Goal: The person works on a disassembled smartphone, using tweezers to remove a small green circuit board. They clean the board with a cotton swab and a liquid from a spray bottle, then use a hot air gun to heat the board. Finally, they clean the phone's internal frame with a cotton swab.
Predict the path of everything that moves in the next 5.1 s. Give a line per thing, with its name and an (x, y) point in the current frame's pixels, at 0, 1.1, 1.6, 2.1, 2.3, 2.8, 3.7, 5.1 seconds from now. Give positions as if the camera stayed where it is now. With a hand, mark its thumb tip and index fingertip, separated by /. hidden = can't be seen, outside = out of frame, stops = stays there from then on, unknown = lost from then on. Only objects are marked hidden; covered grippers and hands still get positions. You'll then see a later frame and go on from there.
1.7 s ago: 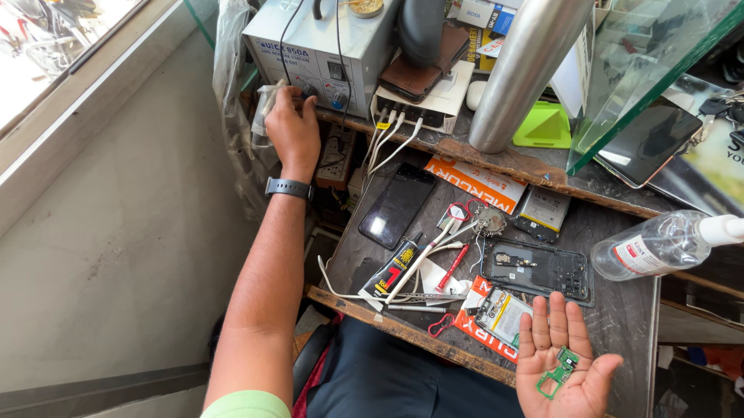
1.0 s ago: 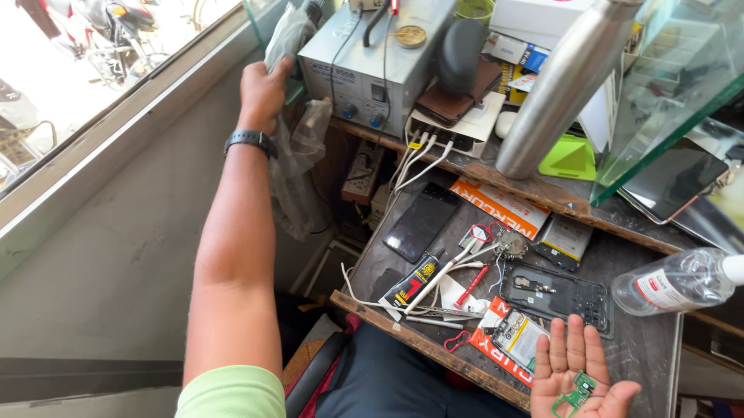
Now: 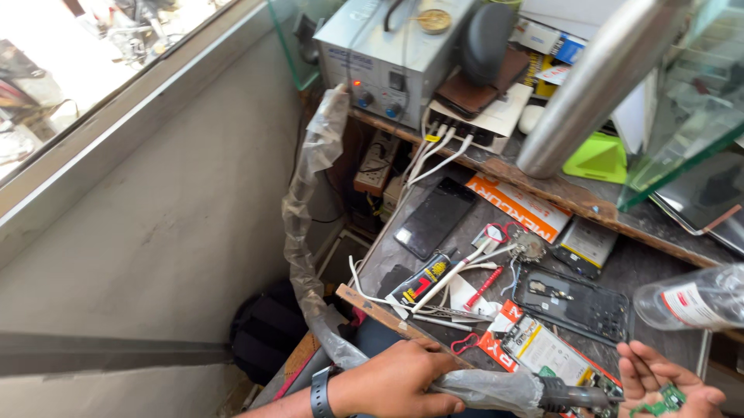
small green circuit board: (664, 401) (666, 388) (657, 401) (643, 397) (634, 396) outside stops
plastic-wrapped hot air gun: (506, 390) (505, 384) (514, 392) (512, 384) (510, 386) (503, 401) (509, 388) (498, 404)
left hand: (457, 408)/(466, 368) (457, 402)/(465, 364) (463, 406)/(469, 372) (460, 404)/(472, 371) (462, 407)/(470, 369) (445, 411)/(464, 368) (455, 404)/(466, 361) outside/(453, 381)
right hand: (720, 389)/(654, 377) (692, 372)/(647, 372) (694, 377)/(652, 379) (677, 371)/(637, 373) (667, 376)/(624, 370) (700, 397)/(640, 388) (701, 397)/(633, 374) (694, 396)/(645, 377)

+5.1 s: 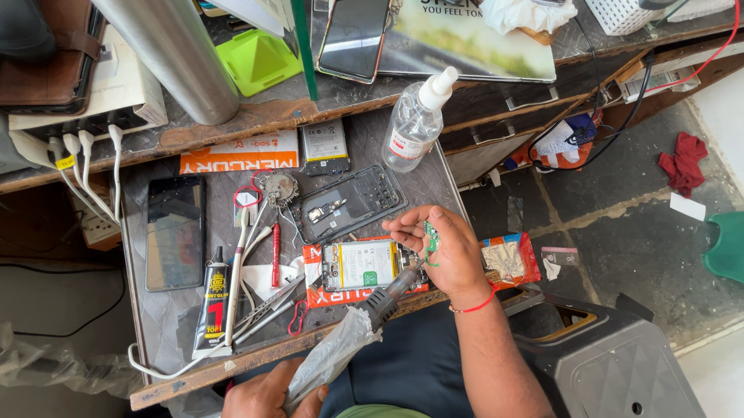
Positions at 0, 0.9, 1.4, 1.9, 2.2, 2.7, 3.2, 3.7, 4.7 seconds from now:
plastic-wrapped hot air gun: (345, 337) (346, 344) (345, 340) (340, 333) (334, 330) (332, 350) (337, 352) (331, 353) (336, 347)
left hand: (321, 393)/(309, 349) (313, 401)/(299, 357) (311, 395)/(299, 347) (309, 390)/(295, 343) (302, 386)/(288, 340) (305, 406)/(290, 367) (309, 397)/(291, 361) stops
right hand: (438, 208)/(408, 222) (436, 209)/(410, 224) (431, 214)/(402, 231) (429, 216)/(402, 236) (430, 215)/(403, 233) (426, 218)/(405, 239) stops

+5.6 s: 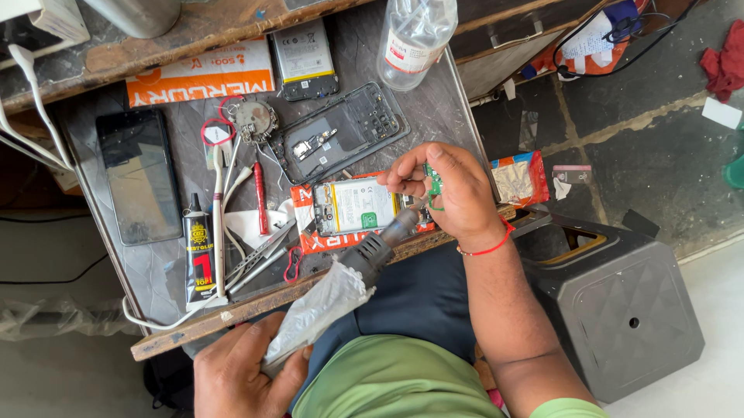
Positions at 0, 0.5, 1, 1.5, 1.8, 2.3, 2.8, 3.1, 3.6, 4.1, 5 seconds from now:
small green circuit board: (434, 185) (434, 187) (434, 189) (433, 188) (435, 188) (436, 191) (435, 191) (436, 191) (437, 194) (439, 183) (446, 152)
plastic-wrapped hot air gun: (330, 295) (330, 290) (335, 300) (328, 297) (322, 293) (339, 305) (326, 287) (327, 294) (332, 299) (295, 307) (319, 301)
left hand: (305, 353)/(283, 315) (303, 345)/(280, 307) (301, 352)/(282, 316) (298, 351)/(277, 316) (296, 350)/(274, 314) (305, 351)/(285, 315) (298, 346)/(273, 307) (297, 351)/(273, 313) (299, 348)/(274, 309) (265, 362)/(242, 321) (297, 353)/(274, 314)
right hand: (437, 147)/(408, 175) (437, 148)/(405, 176) (439, 146)/(409, 174) (439, 148)/(408, 175) (437, 150)/(407, 178) (437, 148)/(408, 176) (438, 154)/(410, 181) (441, 152)/(412, 179) (439, 152)/(410, 179) (442, 152)/(423, 164) (456, 149)/(452, 117)

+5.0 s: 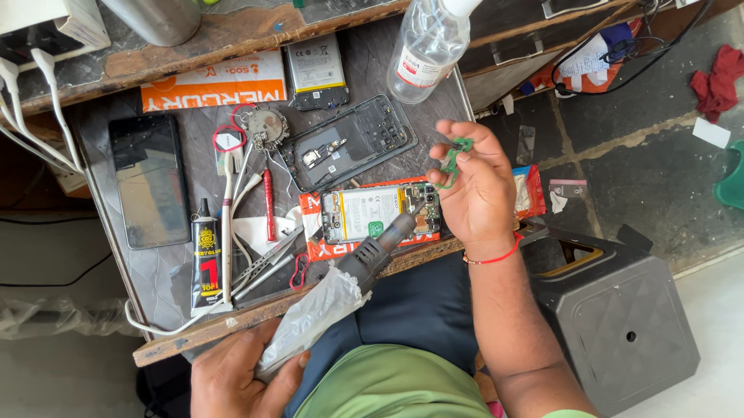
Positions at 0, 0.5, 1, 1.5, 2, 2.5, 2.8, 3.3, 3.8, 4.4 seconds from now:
small green circuit board: (453, 160) (454, 171) (450, 175) stops
plastic-wrapped hot air gun: (324, 305) (355, 299) (354, 297) (351, 289) (346, 282) (352, 290) (354, 288) (358, 287) (359, 278) (351, 278)
left hand: (302, 357)/(280, 317) (323, 351)/(304, 311) (324, 347)/(303, 304) (323, 342)/(300, 304) (318, 334)/(293, 294) (323, 339)/(298, 300) (324, 340)/(302, 303) (327, 338)/(305, 297) (332, 332)/(306, 294) (326, 331)/(302, 294)
right hand: (463, 158)/(460, 126) (468, 149)/(436, 136) (460, 153)/(439, 144) (460, 156)/(440, 152) stops

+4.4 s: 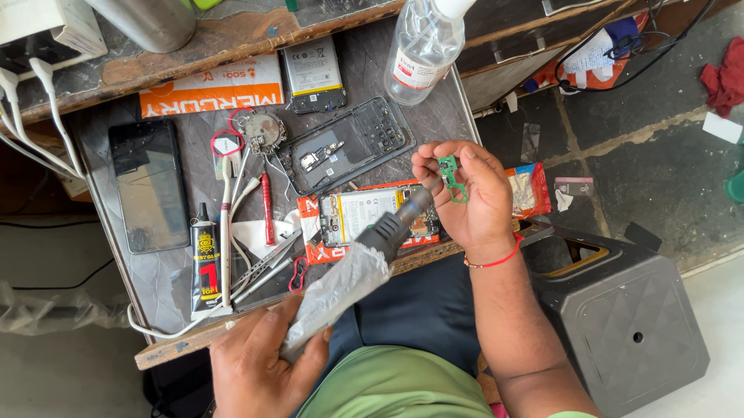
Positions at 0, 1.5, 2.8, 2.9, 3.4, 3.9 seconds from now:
small green circuit board: (451, 178) (451, 181) (452, 179) (455, 176) (480, 167) (468, 177)
plastic-wrapped hot air gun: (349, 279) (355, 280) (359, 291) (354, 289) (334, 298) (353, 289)
left hand: (324, 331)/(300, 294) (327, 330)/(302, 294) (325, 344)/(306, 295) (323, 346)/(302, 301) (305, 351)/(290, 308) (322, 344)/(304, 303)
right hand: (469, 150)/(444, 152) (458, 154)/(441, 152) (469, 151)/(444, 148) (468, 151)/(447, 146) (495, 149)/(481, 141) (485, 150)/(462, 148)

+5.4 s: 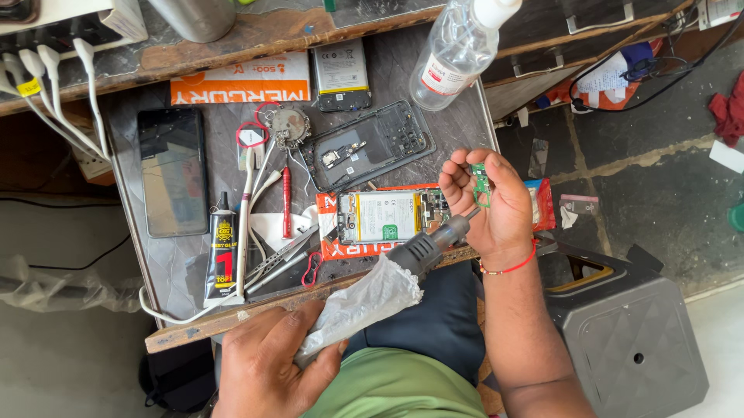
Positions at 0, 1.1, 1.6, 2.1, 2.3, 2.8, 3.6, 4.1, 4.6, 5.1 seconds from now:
small green circuit board: (480, 185) (481, 181) (454, 194) (447, 184) (431, 187) (439, 190) (452, 194) stops
plastic-wrapped hot air gun: (375, 294) (141, 305) outside outside outside hidden hidden hidden hidden hidden
opened phone frame with battery: (393, 216) (393, 216) (393, 216) (393, 216) (393, 216) (393, 216) (393, 216) (402, 230) (401, 230) (395, 267)
left hand: (335, 342)/(320, 295) (121, 376)/(123, 337) outside outside outside (179, 322)/(156, 314) (324, 311)/(311, 294) (327, 311)/(317, 294) (325, 312)/(314, 293) (336, 316)/(312, 249)
right hand: (494, 158)/(477, 159) (493, 157)/(482, 163) (460, 189)/(456, 174) (457, 191)/(453, 171) (438, 194)/(435, 165) (462, 201)/(459, 186) (448, 226)/(452, 198) (417, 270)/(406, 213) (417, 268)/(399, 211) (409, 310)/(389, 248)

